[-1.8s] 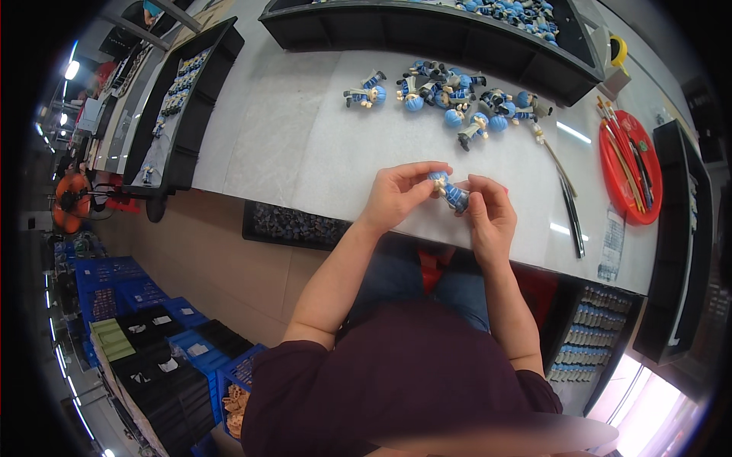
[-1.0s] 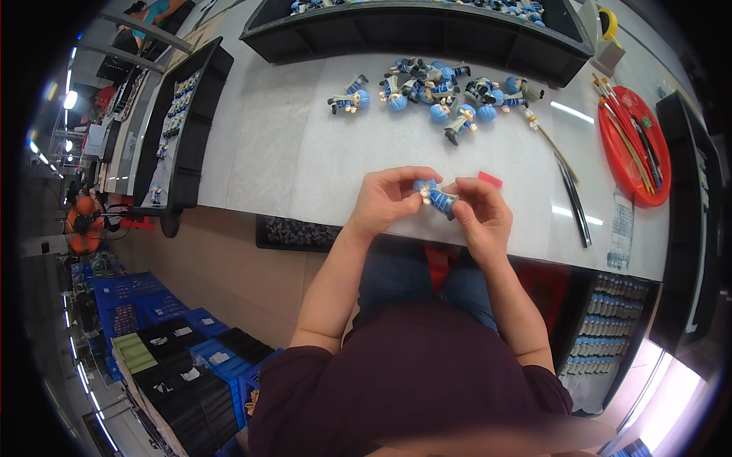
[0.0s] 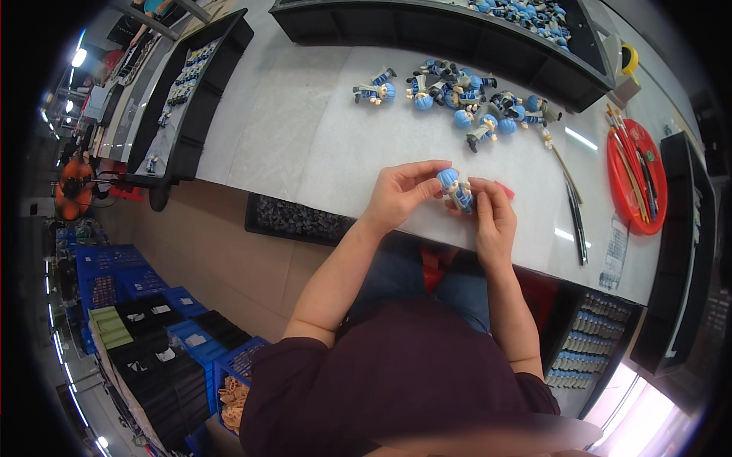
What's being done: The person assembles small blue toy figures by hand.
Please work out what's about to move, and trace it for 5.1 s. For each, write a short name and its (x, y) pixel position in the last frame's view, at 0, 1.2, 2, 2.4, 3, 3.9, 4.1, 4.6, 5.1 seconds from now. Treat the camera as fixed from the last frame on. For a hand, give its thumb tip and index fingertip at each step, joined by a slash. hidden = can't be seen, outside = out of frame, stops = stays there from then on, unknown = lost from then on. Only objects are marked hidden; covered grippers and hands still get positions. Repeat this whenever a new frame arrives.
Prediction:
left hand: (439, 184)/(448, 166) (441, 182)/(452, 168) (430, 174)/(445, 159) (441, 185)/(447, 163) (441, 193)/(441, 151) (444, 198)/(453, 170) (446, 195)/(457, 170) (450, 198)/(462, 175) (443, 195)/(453, 170)
right hand: (481, 193)/(469, 182) (466, 199)/(465, 183) (462, 202)/(465, 185) (454, 209)/(482, 180) (452, 208)/(477, 179) (453, 204)/(469, 180) (479, 206)/(500, 183) (569, 221)/(579, 212) (495, 194)/(502, 178)

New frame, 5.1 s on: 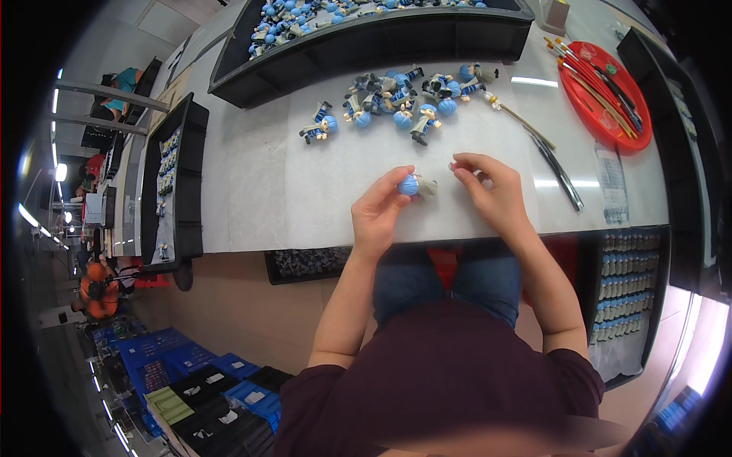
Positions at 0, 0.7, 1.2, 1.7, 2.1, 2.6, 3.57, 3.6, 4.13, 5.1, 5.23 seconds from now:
small red sanding pad: (456, 166) (445, 179) (436, 171) (433, 166) (431, 163) (424, 173) (429, 171) (428, 173) hidden hidden (446, 195)
right hand: (458, 176)/(458, 158) (451, 173)/(446, 165) (440, 172)/(437, 157) (433, 178)/(440, 162) (438, 156)/(447, 137) (431, 170)/(445, 153) (436, 165)/(452, 148) (437, 165)/(454, 149) (436, 183)/(453, 169) (437, 175)/(460, 169) (433, 190)/(454, 182)

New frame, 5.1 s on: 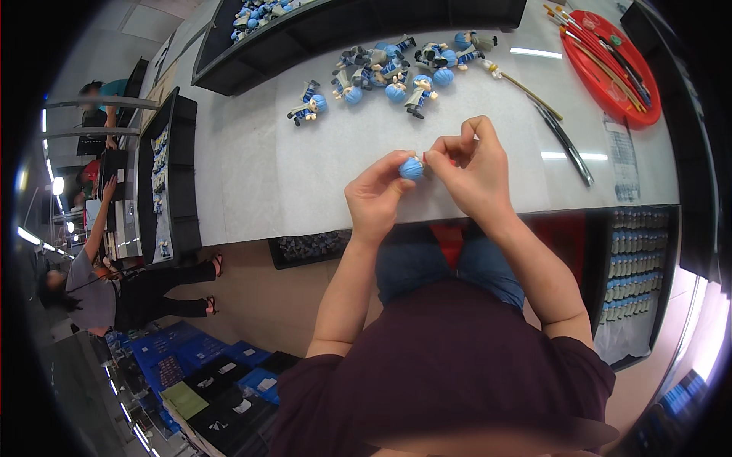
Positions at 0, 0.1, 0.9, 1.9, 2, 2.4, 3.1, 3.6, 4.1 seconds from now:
blue-haired toy figure: (413, 168) (414, 172) (416, 168) (413, 169) (412, 168) (459, 160) (420, 168) (421, 167) (413, 183)
small red sanding pad: hidden (446, 173) (446, 140) (456, 143) stops
left hand: (411, 181)/(406, 155) (411, 182)/(406, 156) (406, 178)/(401, 153) (405, 177)/(400, 149) (402, 177)/(399, 149) (400, 180)/(391, 144) (414, 171)/(406, 146) (416, 174)/(409, 148) (405, 196)/(399, 157)
right hand: (435, 151)/(461, 144) (432, 167)/(454, 158) (454, 140)/(478, 132) (441, 171)/(433, 160) (439, 170)/(432, 158) (472, 176)/(473, 154) (451, 148)/(449, 135) (446, 154)/(443, 144) (432, 194)/(434, 176)

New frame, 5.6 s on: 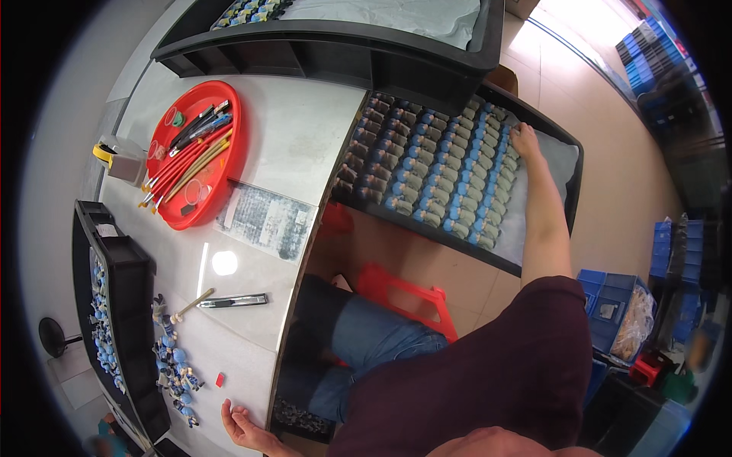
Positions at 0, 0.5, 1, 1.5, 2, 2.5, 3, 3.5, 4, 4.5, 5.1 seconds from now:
blue-haired toy figure: (190, 416) (190, 416) (190, 413) (213, 408) (226, 411) stops
left hand: (231, 414)/(225, 403) (246, 404)/(233, 398) (195, 417)/(182, 418) (212, 421)/(206, 411) (216, 427)/(208, 415) (218, 428)/(208, 417) (220, 424)/(208, 414) (219, 423)/(209, 411) (224, 423)/(211, 414) (221, 425)/(210, 416) (217, 427)/(206, 417)
right hand: (512, 131)/(517, 127) (506, 117)/(513, 107) (282, 333)/(263, 345) (232, 425)/(206, 418) (229, 413)/(222, 411) (231, 409)/(223, 408) (228, 422)/(218, 414) (230, 427)/(218, 417) (227, 426)/(217, 420) (225, 418)/(218, 411) (234, 421)/(217, 408)

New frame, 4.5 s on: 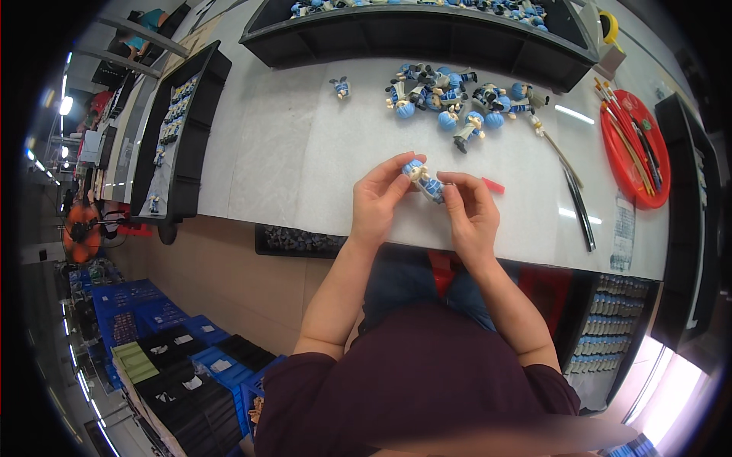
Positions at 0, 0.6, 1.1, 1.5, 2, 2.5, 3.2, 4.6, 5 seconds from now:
right hand: (445, 192)/(448, 178) (433, 200)/(442, 173) (433, 201)/(441, 173) (431, 200)/(441, 173) (425, 205)/(438, 173) (426, 205)/(440, 174) (431, 206)/(442, 178) (443, 198)/(466, 164) (435, 201)/(460, 162)

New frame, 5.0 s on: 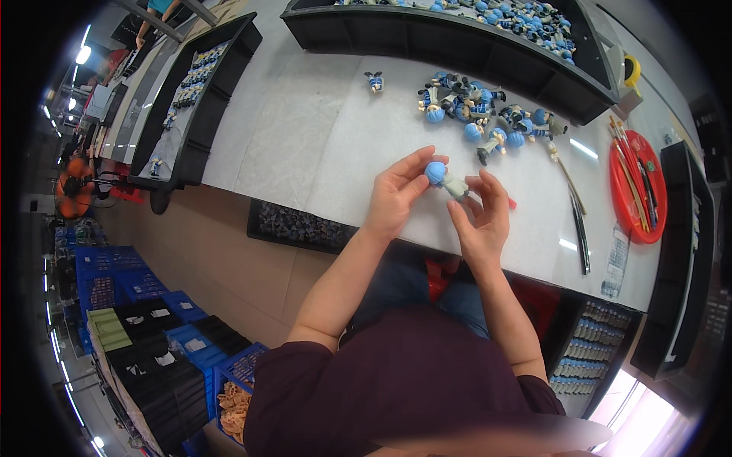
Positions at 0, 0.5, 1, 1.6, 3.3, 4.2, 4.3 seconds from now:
blue-haired toy figure: (446, 181) (448, 181) (446, 184) (448, 188) (452, 202) stops
small red sanding pad: (512, 203) (512, 203) (512, 203) (497, 186) (464, 188) stops
left hand: (429, 176)/(431, 148) (432, 180)/(439, 152) (441, 191)/(446, 163) (447, 198)/(451, 170) (454, 209)/(453, 195) stops
right hand: (451, 205)/(482, 172) (454, 205)/(483, 173) (459, 208)/(482, 174) (501, 191)/(502, 180) (476, 192)/(487, 180) stops

